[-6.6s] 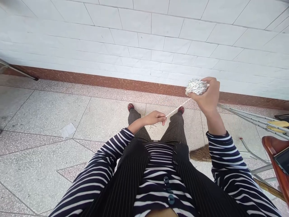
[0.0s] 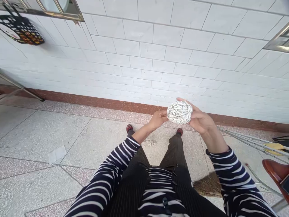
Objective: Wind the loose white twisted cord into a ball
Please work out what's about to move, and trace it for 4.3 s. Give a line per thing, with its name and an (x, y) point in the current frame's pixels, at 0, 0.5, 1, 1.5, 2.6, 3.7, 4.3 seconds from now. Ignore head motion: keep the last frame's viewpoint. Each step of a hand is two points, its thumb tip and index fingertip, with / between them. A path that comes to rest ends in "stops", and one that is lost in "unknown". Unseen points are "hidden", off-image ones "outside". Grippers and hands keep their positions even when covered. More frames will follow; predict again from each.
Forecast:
ball of white twisted cord: (180, 113) (171, 143) (177, 138) (175, 147) (176, 143) (182, 143) (208, 137)
left hand: (172, 114)/(174, 114) (157, 104)/(161, 106) (162, 131)/(165, 131) (166, 130)/(166, 134) (159, 137)/(163, 137) (160, 140)/(164, 142) (149, 133)/(151, 134)
right hand: (187, 116)/(180, 99) (180, 144)/(170, 133) (183, 141)/(176, 130) (181, 149)/(172, 137) (183, 147)/(173, 130) (186, 142)/(177, 131) (218, 138)/(206, 123)

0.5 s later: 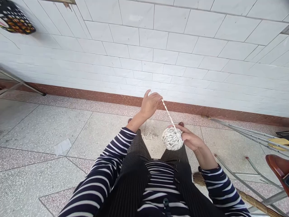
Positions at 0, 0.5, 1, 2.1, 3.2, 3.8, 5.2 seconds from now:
ball of white twisted cord: (173, 139) (178, 133) (176, 143) (178, 138) (183, 139) (212, 134) hidden
left hand: (158, 99)/(162, 101) (163, 126)/(166, 125) (167, 125)/(167, 129) (160, 132)/(164, 132) (161, 134)/(164, 137) (150, 127)/(152, 128) (161, 119)/(162, 114)
right hand: (182, 139)/(171, 128) (185, 136)/(177, 125) (182, 144)/(173, 132) (184, 143)/(175, 126) (187, 138)/(178, 126) (222, 135)/(209, 119) unknown

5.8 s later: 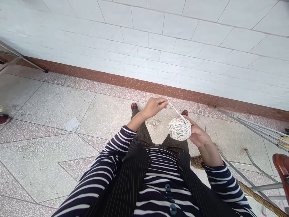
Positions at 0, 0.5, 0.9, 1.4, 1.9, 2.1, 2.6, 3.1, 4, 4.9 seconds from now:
ball of white twisted cord: (180, 128) (188, 116) (185, 105) (170, 128) (172, 132) (175, 136) (201, 125) (221, 118) (184, 105) hidden
left hand: (167, 103)/(165, 109) (176, 118)/(172, 124) (175, 125)/(171, 129) (169, 120)/(168, 124) (165, 121)/(164, 123) (162, 118)/(162, 121) (163, 118)/(164, 120) (158, 118)/(161, 120) (183, 107)/(181, 109) (159, 106)/(155, 108)
right hand: (187, 133)/(179, 118) (193, 120)/(193, 109) (181, 111)/(189, 99) (172, 128)/(169, 121) (170, 136)/(171, 125) (177, 143)/(173, 126) (210, 129)/(198, 109) (234, 123)/(226, 104) (187, 107)/(184, 94) unknown

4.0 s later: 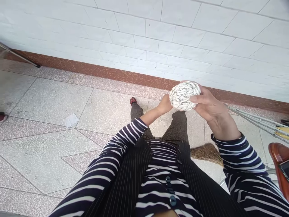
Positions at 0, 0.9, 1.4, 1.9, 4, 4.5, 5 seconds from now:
ball of white twisted cord: (185, 96) hidden hidden (218, 48) outside outside (273, 119)
left hand: (183, 98)/(181, 101) (158, 99)/(155, 101) (153, 98)/(154, 99) (173, 79)/(176, 77) (183, 25)/(181, 35) (172, 66)/(170, 70) (161, 75)/(162, 77)

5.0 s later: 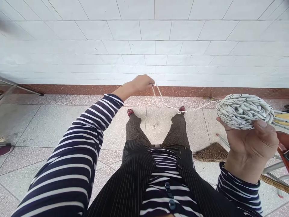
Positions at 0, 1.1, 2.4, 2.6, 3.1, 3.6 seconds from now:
ball of white twisted cord: (245, 112) (176, 117) (192, 119) (183, 115) (193, 96) (165, 113)
left hand: (149, 85)/(150, 87) (159, 111)/(160, 112) (156, 100)/(158, 102) (174, 109)/(176, 106) (162, 115)/(161, 120) (160, 107)/(159, 110)
right hand: (250, 121)/(253, 109) (180, 119)/(177, 108) (200, 127)/(192, 105) (190, 121)/(184, 103) (194, 99)/(196, 86) (166, 116)/(165, 105)

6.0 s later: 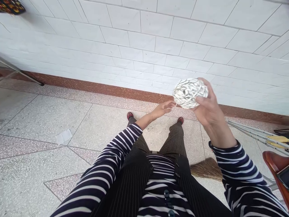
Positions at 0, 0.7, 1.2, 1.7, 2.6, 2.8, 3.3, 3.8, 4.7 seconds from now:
ball of white twisted cord: (190, 93) (186, 103) (171, 120) (173, 124) (197, 102) (203, 100) (216, 93) (227, 92) (251, 87)
left hand: (172, 110)/(175, 103) (167, 128)/(161, 132) unknown
right hand: (193, 99)/(199, 81) (182, 105)/(191, 99) (170, 122)/(173, 114) (179, 127)/(175, 116) (200, 110)/(204, 93) (205, 107)/(210, 93) (224, 101)/(229, 84) (234, 103)/(250, 76) (282, 102)/(285, 80)

